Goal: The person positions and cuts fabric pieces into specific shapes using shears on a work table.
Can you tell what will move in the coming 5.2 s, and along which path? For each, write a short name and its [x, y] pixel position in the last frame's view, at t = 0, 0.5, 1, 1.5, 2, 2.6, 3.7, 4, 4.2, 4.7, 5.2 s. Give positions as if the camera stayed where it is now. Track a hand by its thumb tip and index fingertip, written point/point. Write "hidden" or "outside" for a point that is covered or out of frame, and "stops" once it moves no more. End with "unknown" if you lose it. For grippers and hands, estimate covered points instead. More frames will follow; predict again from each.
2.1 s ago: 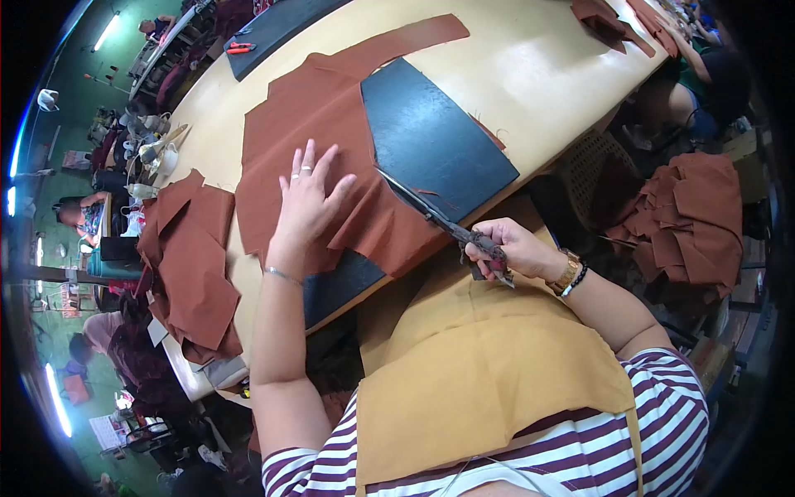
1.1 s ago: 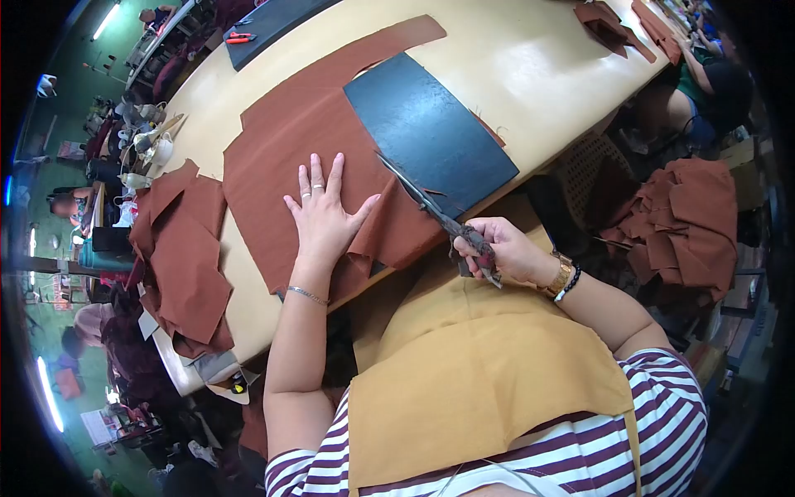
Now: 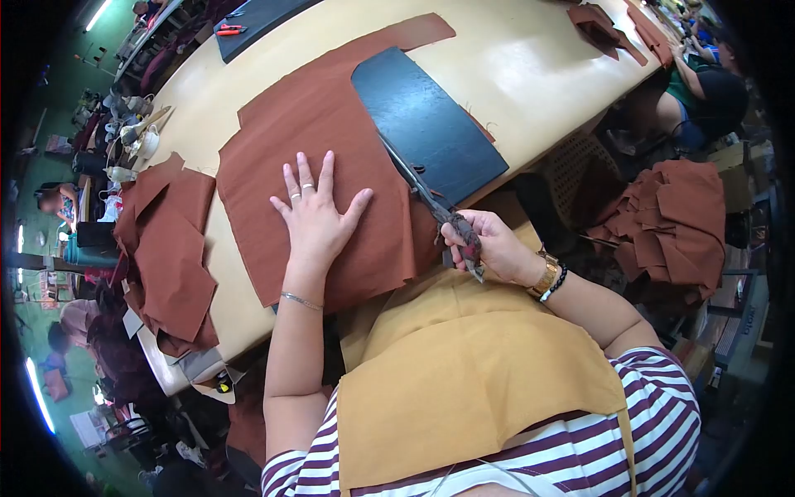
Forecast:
large metal shears: [440, 211] [436, 206] [437, 206] [435, 200] [435, 194] [434, 200] [434, 205] [438, 202] [441, 209] [485, 167] [474, 169]
rust-brown fabric panel: hidden [317, 156] [318, 161] [319, 167] [325, 167] [333, 167] hidden hidden [332, 170] [275, 197] [285, 176]
right hand: [445, 227]/[450, 241] [441, 222]/[445, 236] [442, 222]/[441, 234] [438, 215]/[441, 229] [440, 206]/[443, 228] [440, 212]/[440, 227] [441, 221]/[438, 230] [447, 219]/[450, 233] [443, 228]/[449, 237] [519, 176]/[486, 209] [499, 183]/[479, 210]

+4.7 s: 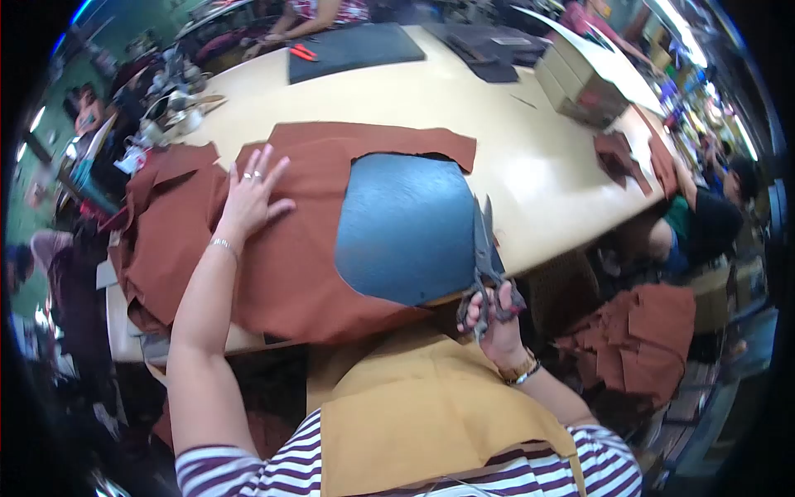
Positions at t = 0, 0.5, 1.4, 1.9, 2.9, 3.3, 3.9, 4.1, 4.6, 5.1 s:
large metal shears: [486, 267] [475, 266] [520, 225] [542, 187] stops
rust-brown fabric panel: [292, 230] [308, 215] [177, 221] stops
rust-brown fabric panel: hidden hidden hidden hidden [665, 326] [663, 308] [384, 167] [391, 180] [365, 198] [360, 244]
thin brown fabric strip: hidden hidden [408, 135] [408, 135] [483, 163] [517, 182] stops
left hand: [297, 206]/[288, 161] [323, 227]/[296, 190] [137, 233]/[120, 226] [389, 182]/[370, 157] [485, 171]/[488, 160] [369, 223]/[365, 199] [354, 204]/[341, 166] [390, 259]/[387, 195] [319, 247]/[316, 227] [356, 288]/[337, 251]
right hand: [512, 282]/[477, 302] [494, 284]/[471, 302] [521, 245]/[519, 261] [478, 237]/[484, 207] [637, 332]/[644, 327] [693, 273]/[693, 270] [409, 242]/[396, 234] [425, 252]/[417, 242] [463, 243]/[455, 235] [398, 233]/[391, 218]

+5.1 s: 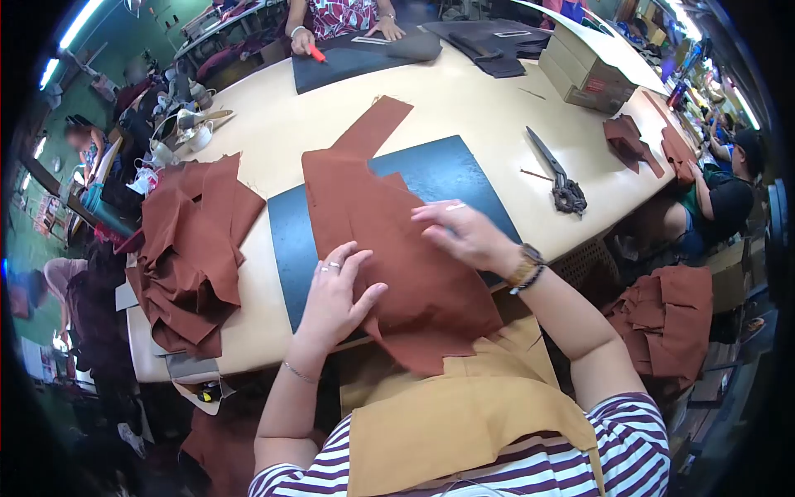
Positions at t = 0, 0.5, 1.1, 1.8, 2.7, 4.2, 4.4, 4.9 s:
large metal shears: [559, 176] [559, 176] [559, 176] [559, 176] [558, 175] [527, 291] [525, 289] [537, 293]
rust-brown fabric panel: [391, 248] [340, 244] [349, 245] [389, 217] [357, 202] hidden hidden [343, 211]
left hand: [390, 293]/[368, 257] [318, 291]/[290, 250] unknown
right hand: [429, 234]/[420, 220] [408, 189]/[403, 177] [390, 186]/[382, 167] [520, 229]/[522, 204] [565, 200]/[571, 191] [561, 307]/[565, 309] [558, 305]/[564, 306] [569, 309]/[576, 308]

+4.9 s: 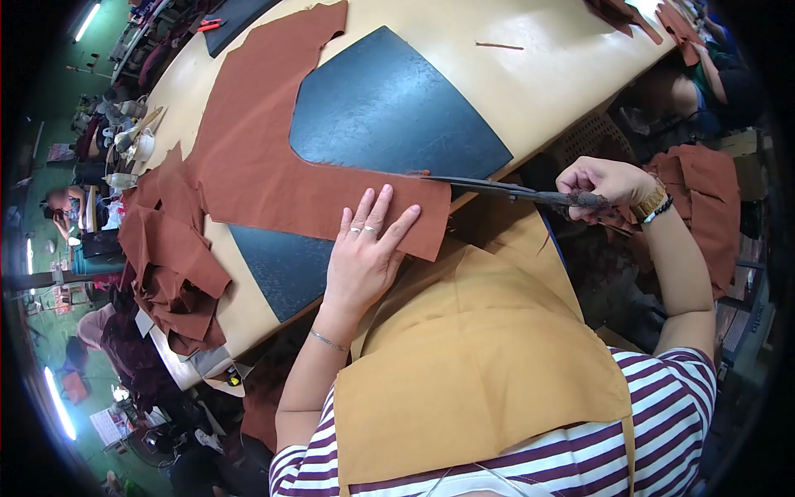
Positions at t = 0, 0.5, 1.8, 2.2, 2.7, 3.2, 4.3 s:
large metal shears: [528, 194] [502, 192] [483, 194] [465, 195] [459, 202] [454, 206] [414, 246]
rust-brown fabric panel: [257, 168] [256, 168] [259, 164] [258, 167] [257, 171] [239, 177] [248, 186]
left hand: [402, 244]/[416, 208] [405, 245]/[418, 209] [400, 247]/[422, 213] [399, 252]/[423, 219] [399, 257]/[424, 223] [394, 260]/[368, 199] [345, 238]/[281, 199]
right hand: [571, 217]/[581, 213] [545, 218]/[556, 206] [517, 213]/[529, 212] [499, 213]/[510, 213] [492, 216]/[502, 217] [499, 227]/[511, 219] [462, 261]/[466, 261]

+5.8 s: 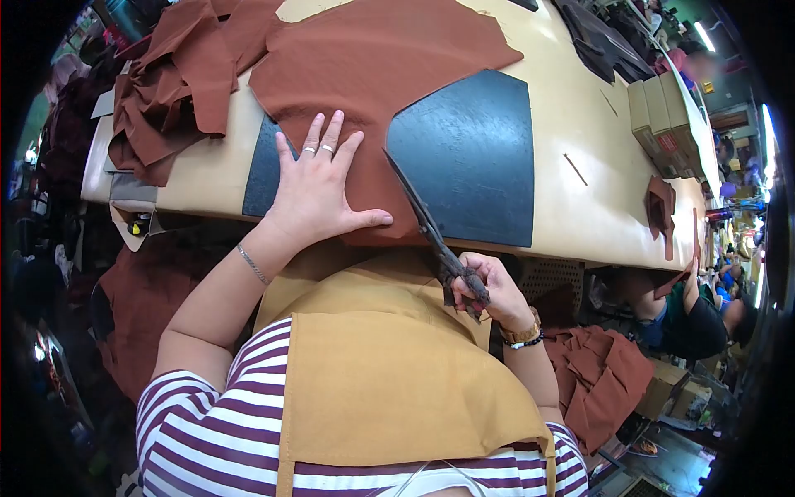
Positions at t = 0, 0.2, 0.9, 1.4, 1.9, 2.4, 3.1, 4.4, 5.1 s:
large metal shears: [439, 244] [441, 246] [436, 238] [437, 238] [444, 247] [449, 241] [444, 233] stops
rust-brown fabric panel: [348, 87] [351, 84] [353, 80] [359, 91] [382, 70] [353, 78] [356, 104] [357, 109] hidden
left hand: [381, 218]/[352, 133] [371, 188]/[358, 113] [376, 192]/[363, 111] [388, 204]/[368, 121] [395, 156]/[382, 103] [381, 172]/[375, 109] [393, 190]/[399, 130] [387, 219]/[380, 143] unknown
right hand: [451, 282]/[461, 284] [454, 287]/[465, 289] [444, 274]/[454, 278] [446, 270]/[453, 278] [446, 282]/[455, 289] [462, 270]/[451, 281] [463, 251]/[441, 267] [455, 250]/[445, 263] [450, 252]/[443, 263]

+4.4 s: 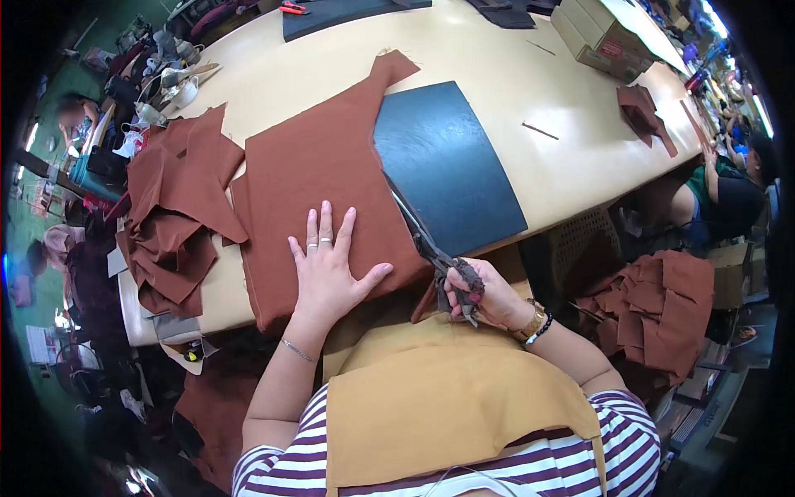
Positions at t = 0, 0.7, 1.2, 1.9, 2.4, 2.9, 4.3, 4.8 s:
large metal shears: [435, 253] [437, 257] [441, 260] [443, 265] [444, 264] [448, 268] stops
rust-brown fabric panel: [317, 193] hidden hidden [322, 207] [340, 212] [348, 201] hidden hidden
right hand: [448, 270]/[448, 283] [445, 274]/[447, 285] [451, 279]/[454, 288] [453, 284]/[457, 291] [455, 288]/[459, 296] [453, 288]/[460, 295] [471, 300]/[477, 305] [467, 297]/[475, 304]

